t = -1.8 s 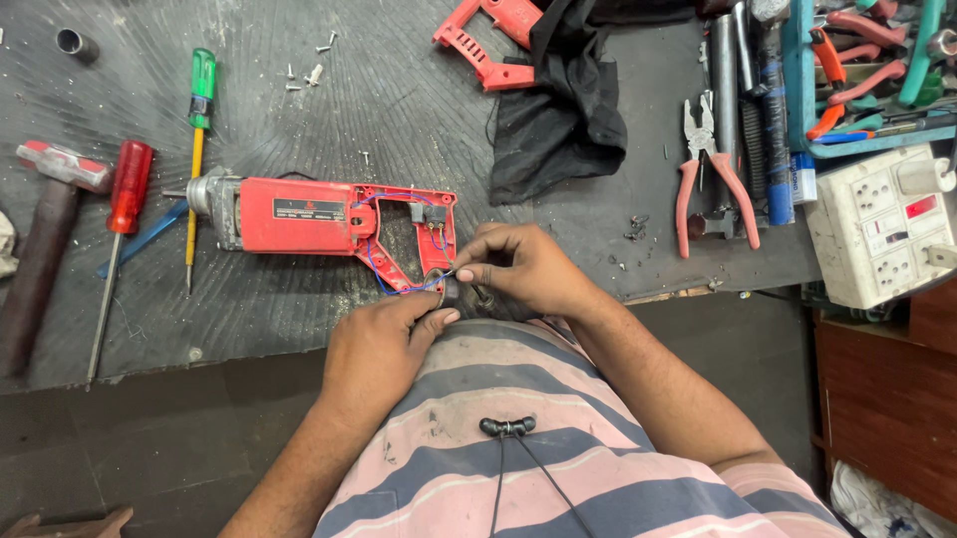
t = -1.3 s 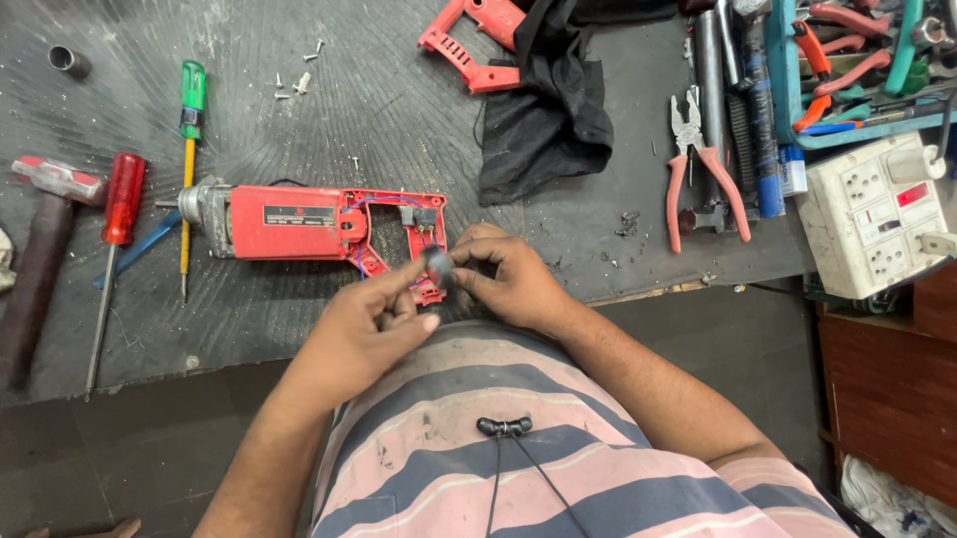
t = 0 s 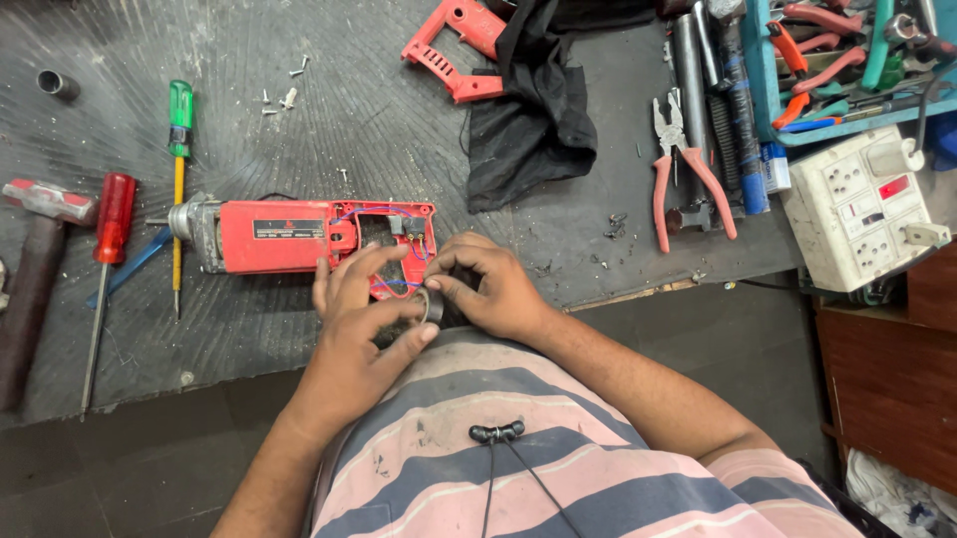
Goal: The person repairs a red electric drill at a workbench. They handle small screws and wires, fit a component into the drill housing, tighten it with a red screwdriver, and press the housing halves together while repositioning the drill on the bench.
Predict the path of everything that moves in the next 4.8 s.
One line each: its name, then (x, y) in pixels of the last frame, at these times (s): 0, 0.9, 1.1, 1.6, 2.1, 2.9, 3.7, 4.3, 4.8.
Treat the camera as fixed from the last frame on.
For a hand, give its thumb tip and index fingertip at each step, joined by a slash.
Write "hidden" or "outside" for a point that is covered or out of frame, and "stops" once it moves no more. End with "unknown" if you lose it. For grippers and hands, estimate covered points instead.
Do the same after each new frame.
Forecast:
roll of black electrical tape: (428, 306) (406, 289) (421, 304) (418, 298) (414, 291) (412, 302) (406, 313) (413, 338) (288, 336)
left hand: (435, 336)/(428, 311) (416, 325)/(403, 279) (404, 315)/(425, 271) (431, 268)/(415, 253) (431, 313)/(410, 268) (421, 310)/(389, 282) (445, 311)/(422, 300) (461, 362)/(456, 344) (320, 320)/(301, 300)
right hand: (438, 281)/(436, 272) (445, 285)/(436, 269) (446, 283)/(440, 269) (441, 294)/(444, 281) (437, 289)/(443, 279) (441, 283)/(444, 277) (434, 301)/(448, 291) (430, 293)/(450, 284) (436, 293)/(432, 273)

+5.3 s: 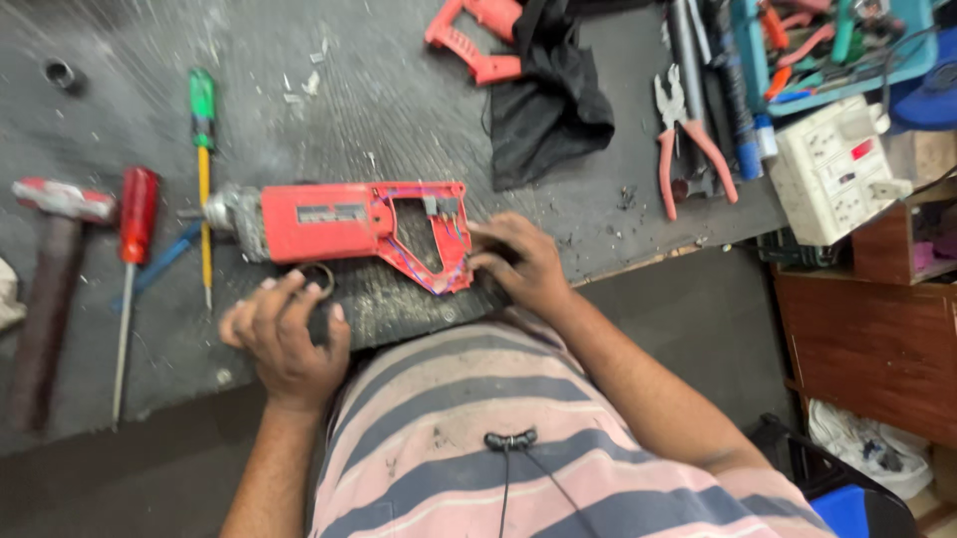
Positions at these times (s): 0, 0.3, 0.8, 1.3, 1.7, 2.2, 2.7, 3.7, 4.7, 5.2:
black power cord with rubber sleeve: (490, 251) (491, 249) (492, 247) (524, 266) (521, 285) (480, 298) (469, 305) (459, 310) stops
left hand: (335, 306)/(314, 291) (340, 308)/(322, 291) (354, 295)/(349, 284) (348, 326)/(353, 319) (372, 329)/(376, 315) (438, 309)/(464, 269) (433, 305)/(449, 265) (424, 327)/(446, 281) (415, 330)/(447, 280) (420, 349)/(437, 286)
right hand: (471, 261)/(473, 231) (479, 271)/(476, 242) (486, 259)/(498, 244) (516, 268)/(537, 218) (505, 299)/(524, 271) (471, 313)/(483, 281) (461, 314)/(471, 297) (463, 316)/(456, 311) (463, 315)/(459, 326) (467, 317)/(450, 330)

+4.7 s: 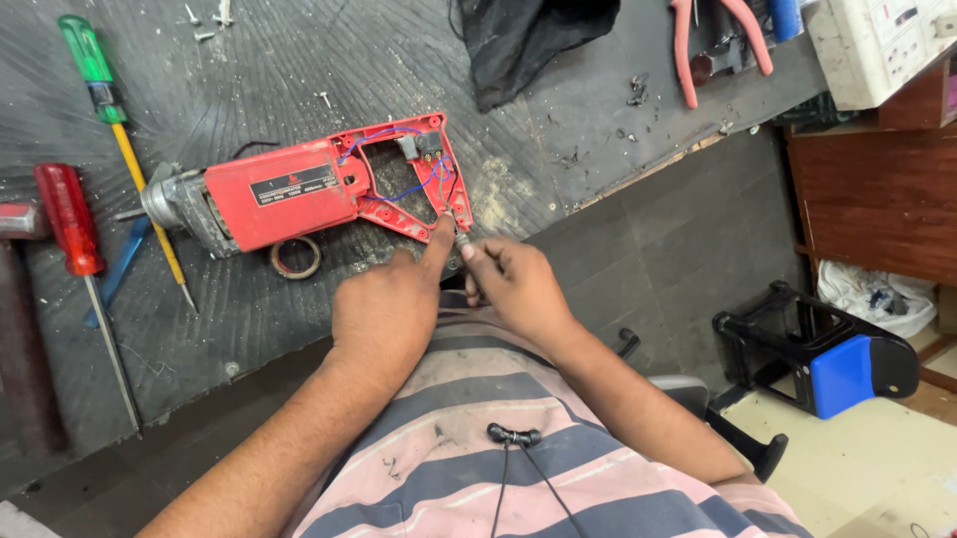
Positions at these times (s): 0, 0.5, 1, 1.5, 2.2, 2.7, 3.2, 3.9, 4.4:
left hand: (420, 277)/(443, 218) (429, 295)/(434, 228) (424, 292)/(443, 224) (425, 280)/(441, 229) (438, 285)/(442, 230) (420, 211)/(393, 168) (404, 242)/(388, 226) (437, 238)/(410, 236) (433, 227)/(410, 229)
right hand: (467, 252)/(464, 263) (472, 251)/(456, 267) (465, 250)/(455, 255) (460, 254)/(467, 243) (457, 253)/(470, 232) (455, 248)/(430, 153) (461, 246)/(444, 209) (462, 234)/(447, 208) (480, 206)/(460, 190)

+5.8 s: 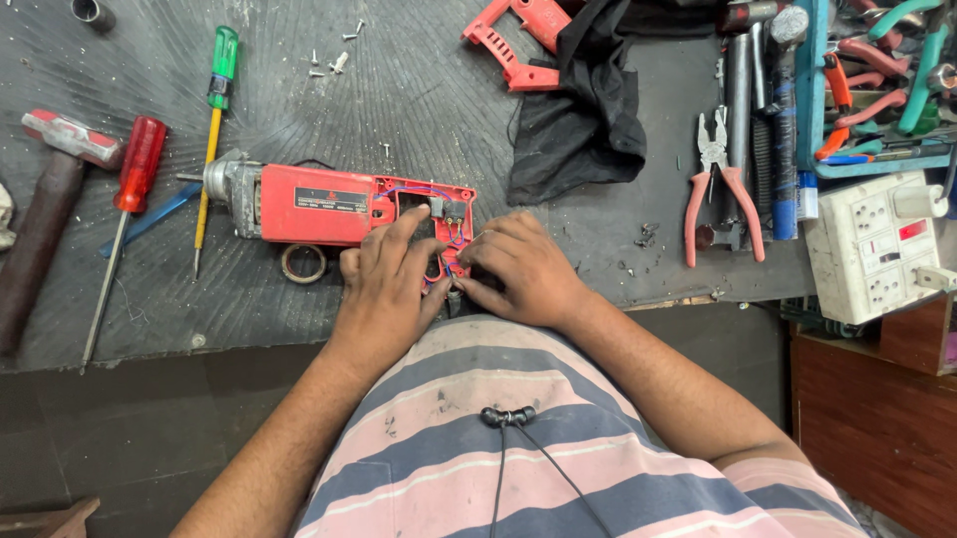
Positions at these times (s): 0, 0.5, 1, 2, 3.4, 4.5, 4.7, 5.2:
left hand: (448, 291)/(436, 243) (439, 286)/(426, 259) (441, 302)/(430, 292) (434, 288)/(422, 275) (413, 320)/(418, 298) (450, 305)/(444, 280) (445, 299)/(439, 279) (433, 320)/(437, 284)
right hand: (461, 290)/(463, 261) (456, 285)/(443, 250) (464, 283)/(445, 259) (471, 295)/(454, 273) (454, 311)/(451, 253) (457, 306)/(453, 261) (455, 306)/(452, 267) (549, 272)/(561, 249)

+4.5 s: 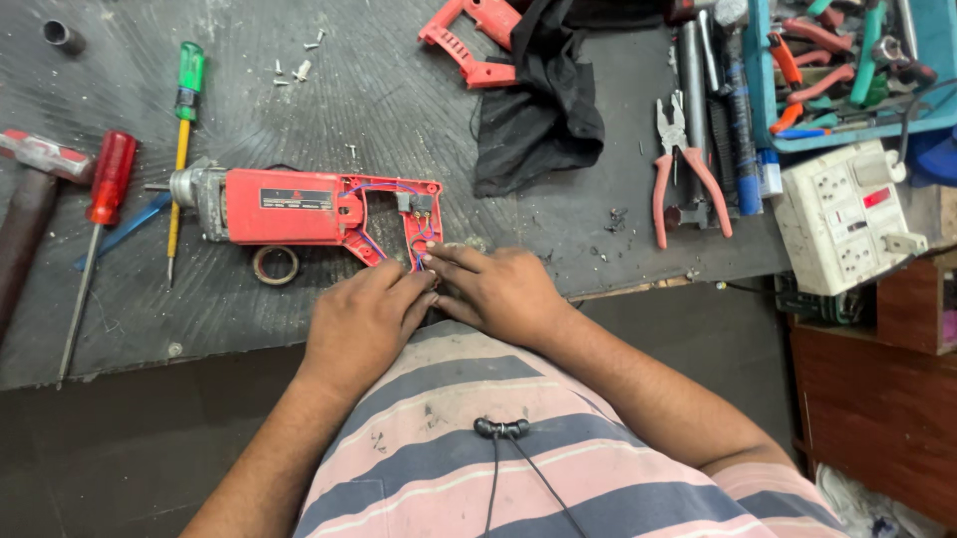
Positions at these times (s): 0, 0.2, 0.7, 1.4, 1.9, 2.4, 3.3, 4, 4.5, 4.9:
small white cord clamp: (304, 69) (304, 69) (304, 69) (304, 69) (362, 123) (414, 172) (467, 287) (444, 299) stops
left hand: (431, 305)/(423, 281) (426, 300)/(418, 281) (415, 321)/(417, 285) (383, 371)/(391, 349) (303, 351)/(306, 331) (282, 90)/(290, 75) (389, 248)/(384, 235) (432, 316)/(437, 303) stops
right hand: (439, 307)/(432, 263) (438, 307)/(432, 268) (528, 267)/(537, 244) (361, 134)/(367, 111) (323, 69)/(344, 54) (442, 178)/(438, 165) (488, 303)/(483, 291) (470, 310)/(462, 293) stops

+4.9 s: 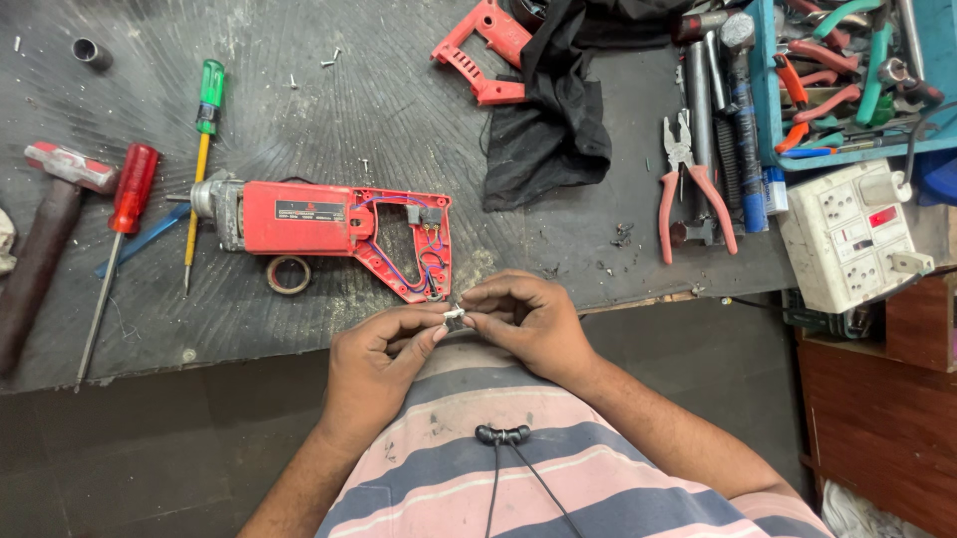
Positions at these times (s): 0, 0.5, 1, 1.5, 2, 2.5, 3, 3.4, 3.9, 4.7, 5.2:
red-handled screwdriver: (121, 232) (121, 232) (121, 232) (121, 232) (121, 232) (121, 232) (121, 232) (121, 232) (126, 228) (369, 356) (373, 358)
small white cord clamp: (455, 314) (447, 323) (441, 314) (442, 313) (441, 317) (444, 314) (442, 305) (442, 299) (434, 294) stops
left hand: (440, 332)/(444, 315) (438, 336)/(433, 316) (432, 323)/(428, 313) (432, 329)/(426, 317) (433, 330)/(426, 324) (435, 325)/(428, 315) (437, 322)/(429, 308) (409, 312)/(420, 294) (146, 233)/(109, 226) (377, 354)/(338, 310) (379, 362)/(368, 338)
right hand: (475, 321)/(470, 299) (468, 328)/(474, 321) (462, 321)/(469, 315) (459, 325)/(455, 308) (457, 330)/(457, 319) (459, 326)/(461, 321) (460, 317)/(452, 303) (459, 304)/(455, 292) (451, 302)/(447, 288) (441, 302)/(440, 290) (440, 303)/(438, 292)

